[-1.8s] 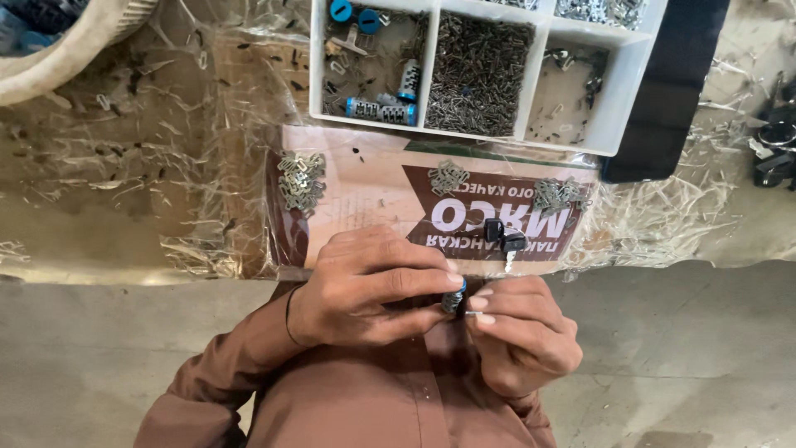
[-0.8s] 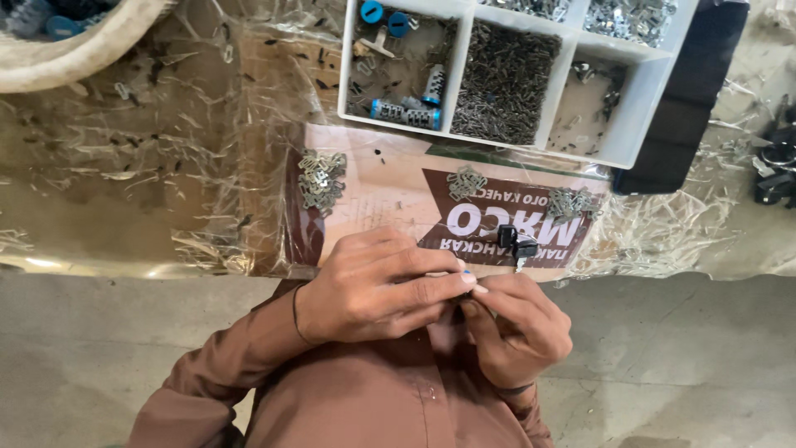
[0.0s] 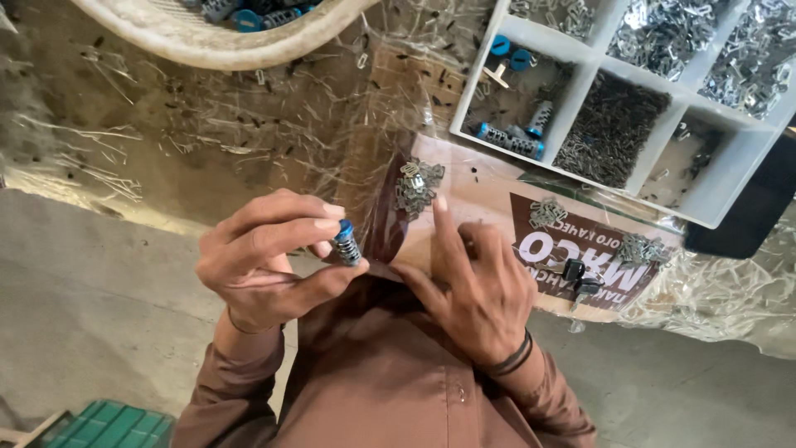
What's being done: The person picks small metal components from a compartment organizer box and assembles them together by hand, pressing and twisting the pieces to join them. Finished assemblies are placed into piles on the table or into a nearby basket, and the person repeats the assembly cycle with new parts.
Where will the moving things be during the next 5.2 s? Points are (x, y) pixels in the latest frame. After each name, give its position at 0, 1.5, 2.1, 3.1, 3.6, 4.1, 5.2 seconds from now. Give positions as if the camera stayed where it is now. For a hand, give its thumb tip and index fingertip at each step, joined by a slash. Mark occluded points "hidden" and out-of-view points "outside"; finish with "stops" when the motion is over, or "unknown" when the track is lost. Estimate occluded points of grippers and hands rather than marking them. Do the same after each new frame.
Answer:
blue-capped lock cylinder: (347, 244) (500, 311) (433, 266) (535, 321) (538, 305) (549, 305) (653, 258)
black-headed keys on a ring: (581, 280) (581, 280) (581, 280) (581, 280) (581, 280) (561, 309) (654, 273)
left hand: (361, 262)/(331, 222) (481, 320)/(497, 289) (430, 281)/(425, 243) (517, 332)/(541, 301) (511, 308)/(538, 294) (535, 312)/(559, 291) (540, 293)/(546, 255)
right hand: (406, 268)/(441, 205) (491, 309)/(504, 291) (460, 299)/(454, 280) (535, 325)/(554, 310) (586, 295)/(625, 286) (567, 320)/(595, 309) (698, 280)/(694, 259)

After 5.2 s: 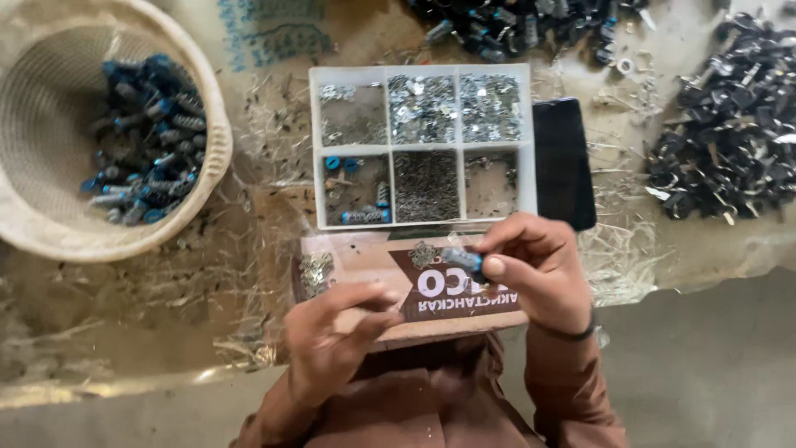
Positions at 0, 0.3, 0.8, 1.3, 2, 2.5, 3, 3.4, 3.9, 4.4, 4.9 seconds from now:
blue-capped lock cylinder: (463, 259) (437, 299) (437, 300) (433, 303) (428, 306) (437, 310) (397, 292) (371, 281) (396, 293) (412, 305) (417, 303)
black-headed keys on a ring: (488, 268) (460, 303) (466, 293) (473, 289) (482, 285) stops
left hand: (392, 315)/(378, 287) (434, 312)/(428, 282) (436, 313)/(428, 284) (401, 307)/(414, 303) (431, 317)/(428, 290) (430, 326)/(426, 292) (406, 305)/(386, 272) (379, 288)/(352, 256) (399, 304)/(386, 274) (416, 319)/(406, 287) (408, 313)/(406, 292)
right hand: (493, 261)/(488, 248) (462, 291)/(458, 281) (461, 302)/(457, 281) (514, 307)/(506, 291) (494, 288)/(501, 278) (449, 330)/(438, 311) (438, 312)/(442, 304) (401, 314)/(421, 274) (425, 351)/(421, 342) (454, 321)/(456, 318) (438, 328)/(445, 328)

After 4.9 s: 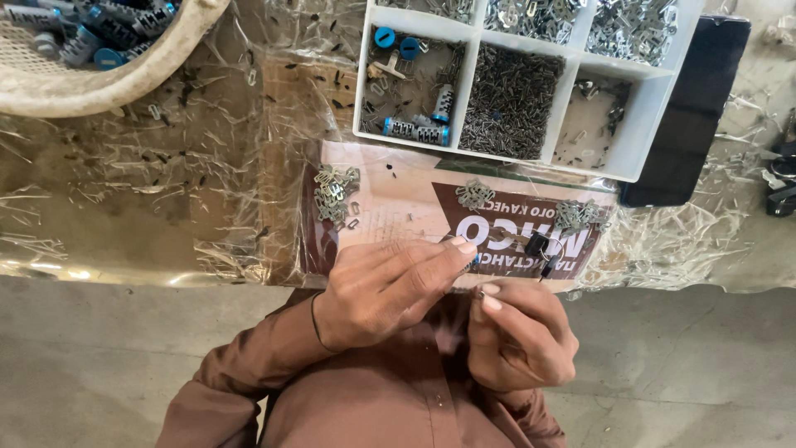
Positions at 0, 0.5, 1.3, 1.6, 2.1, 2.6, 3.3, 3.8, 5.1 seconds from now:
blue-capped lock cylinder: (468, 261) (472, 256) (482, 274) (485, 287) (482, 297) (472, 292) (470, 290) (475, 286) (478, 282)
black-headed keys on a ring: (541, 251) (541, 251) (551, 294) (525, 297) (526, 296) (493, 288) (493, 292) (500, 282) (549, 266)
left hand: (448, 269)/(460, 247) (463, 319)/(467, 260) (467, 285)/(489, 259) (473, 297)/(489, 275) (472, 311)/(485, 288) (461, 304)/(471, 280) (469, 306)/(482, 278) (463, 297)/(483, 274) (476, 296)/(487, 260)
right hand: (479, 292)/(493, 297) (471, 282)/(490, 286) (544, 294)/(561, 287) (517, 300)/(537, 288) (518, 293)/(534, 280) (490, 291)/(497, 275) (498, 282)/(502, 268) (498, 290)/(504, 269) (536, 260)/(560, 257)

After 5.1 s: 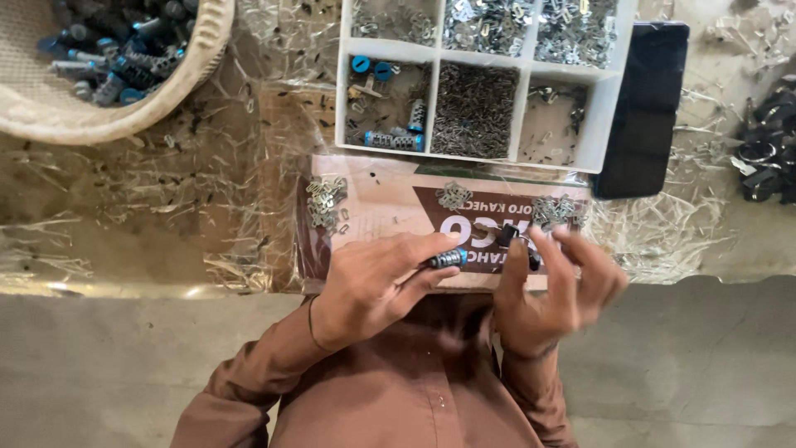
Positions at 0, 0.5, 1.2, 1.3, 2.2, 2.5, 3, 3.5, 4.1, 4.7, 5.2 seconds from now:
blue-capped lock cylinder: (448, 259) (453, 261) (289, 195) (255, 191) (388, 258) (410, 262) (423, 251) (435, 240) (452, 264) (460, 279) (453, 271)
black-headed keys on a ring: (517, 244) (507, 238) (507, 238) (507, 238) (507, 238) (507, 238) (507, 238) (507, 238) (532, 272) (512, 281) (485, 271)
left hand: (450, 274)/(453, 236) (427, 271)/(447, 237) (304, 204)/(259, 169) (275, 199)/(212, 157) (391, 274)/(379, 234) (403, 275)/(401, 237) (420, 313)/(417, 249) (415, 277)/(430, 247) (448, 278)/(460, 249) (451, 287)/(461, 267) (452, 284)/(442, 254)
right hand: (507, 241)/(526, 234) (458, 286)/(458, 271) (451, 257)/(465, 249) (387, 283)/(400, 257) (460, 267)/(463, 259) (468, 273)/(478, 271) (451, 285)/(452, 279) (449, 286)/(473, 264) (525, 277)/(538, 262) (509, 283)/(521, 270) (483, 276)/(492, 261)

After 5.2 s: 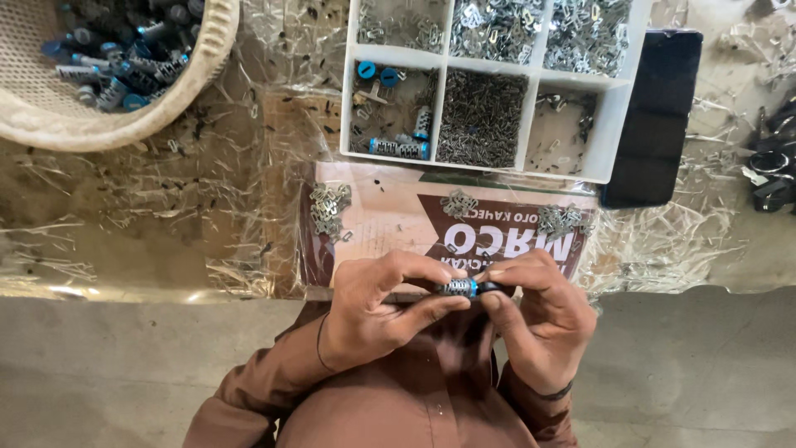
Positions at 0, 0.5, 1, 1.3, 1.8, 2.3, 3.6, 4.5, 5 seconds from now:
blue-capped lock cylinder: (458, 287) (444, 281) (424, 345) hidden hidden hidden hidden hidden hidden
black-headed keys on a ring: (490, 289) (474, 285) (455, 336) hidden hidden hidden hidden hidden hidden
blue-capped lock cylinder: (423, 122) (423, 122) (423, 122) (423, 122) (423, 122) (423, 122) (423, 122) (428, 117) (420, 90)
left hand: (457, 302)/(447, 272) (400, 276)/(398, 246) (314, 239)/(310, 227) (294, 245)/(284, 225) (338, 250)/(306, 196) (368, 232)/(334, 171) (459, 290)/(466, 249) (411, 104)/(434, 91) (411, 106)/(410, 74)
right hand: (488, 293)/(497, 278) (477, 284)/(476, 272) (464, 339)/(454, 328) (648, 259)/(670, 172) (515, 300)/(509, 278) (491, 294)/(501, 288) (491, 266)/(500, 264) (500, 246)/(513, 240) (512, 210)/(532, 191)

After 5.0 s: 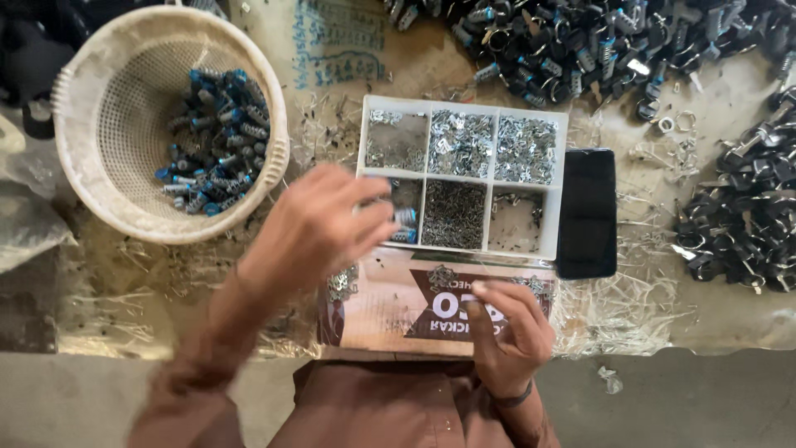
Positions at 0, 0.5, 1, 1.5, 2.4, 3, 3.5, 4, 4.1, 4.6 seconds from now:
blue-capped lock cylinder: (403, 217) (450, 297) (430, 213) (429, 198) (422, 200) (426, 197) stops
left hand: (393, 235)/(391, 217) (432, 313)/(446, 279) (422, 229)/(433, 186) (415, 209)/(415, 168) (413, 203)/(416, 164) (416, 203)/(417, 165) (416, 202)/(414, 163) (412, 198)/(419, 164) (414, 201)/(419, 165) (418, 202)/(414, 157)
right hand: (472, 296)/(483, 283) (459, 300)/(460, 273) (443, 202)/(446, 195) (445, 194)/(445, 188) (441, 187)/(442, 191) (450, 180)/(460, 167) (444, 186)/(446, 182) (435, 198)/(441, 183) (448, 187)/(457, 169) (447, 183)/(446, 176)

